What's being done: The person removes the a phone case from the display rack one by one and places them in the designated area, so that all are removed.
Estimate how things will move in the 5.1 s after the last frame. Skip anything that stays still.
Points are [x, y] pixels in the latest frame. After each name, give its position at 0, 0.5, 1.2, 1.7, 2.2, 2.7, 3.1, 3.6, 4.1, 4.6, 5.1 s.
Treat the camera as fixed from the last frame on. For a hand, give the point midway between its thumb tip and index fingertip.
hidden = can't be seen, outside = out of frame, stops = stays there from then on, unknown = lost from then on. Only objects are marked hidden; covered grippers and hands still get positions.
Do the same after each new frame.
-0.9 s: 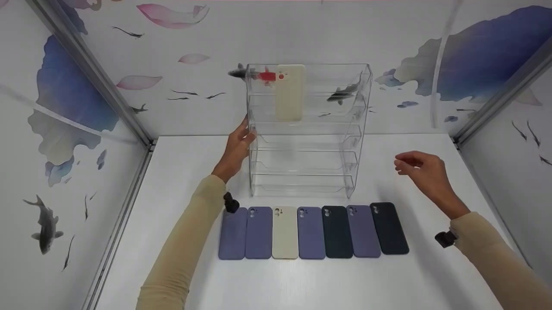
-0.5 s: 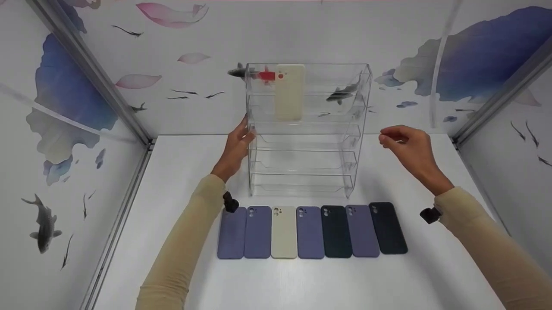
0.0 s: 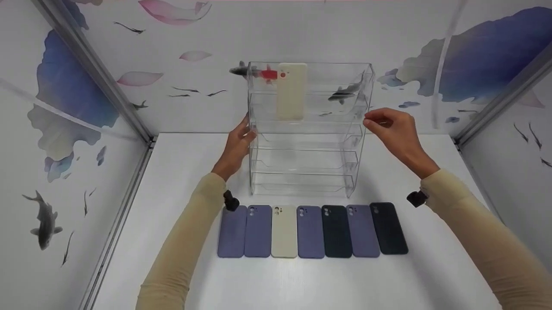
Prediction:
cream phone case: [292, 91] [292, 91] [292, 91] [292, 91] [292, 91] [292, 91] [293, 91] [297, 88] [324, 84] [349, 101] [362, 121]
right hand: [367, 122] [352, 120] [329, 111] [319, 105] [309, 106] [307, 103] [307, 101] [310, 101] [335, 100] [359, 117] [371, 136]

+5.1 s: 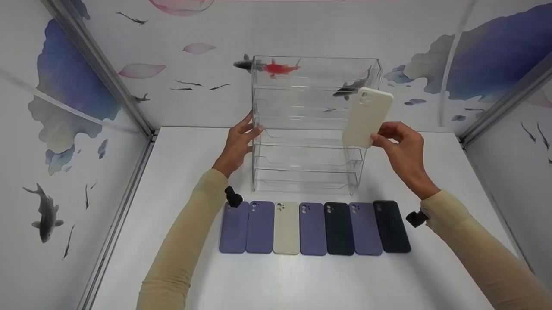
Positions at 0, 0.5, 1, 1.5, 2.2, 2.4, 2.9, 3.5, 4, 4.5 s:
cream phone case: [367, 118] [378, 130] [393, 145] [402, 162] [412, 184] [418, 189] [426, 202] [423, 216] [419, 222] [418, 224]
right hand: [377, 133] [387, 146] [402, 160] [412, 175] [423, 197] [430, 201] [440, 212] [437, 224] [433, 229] [433, 230]

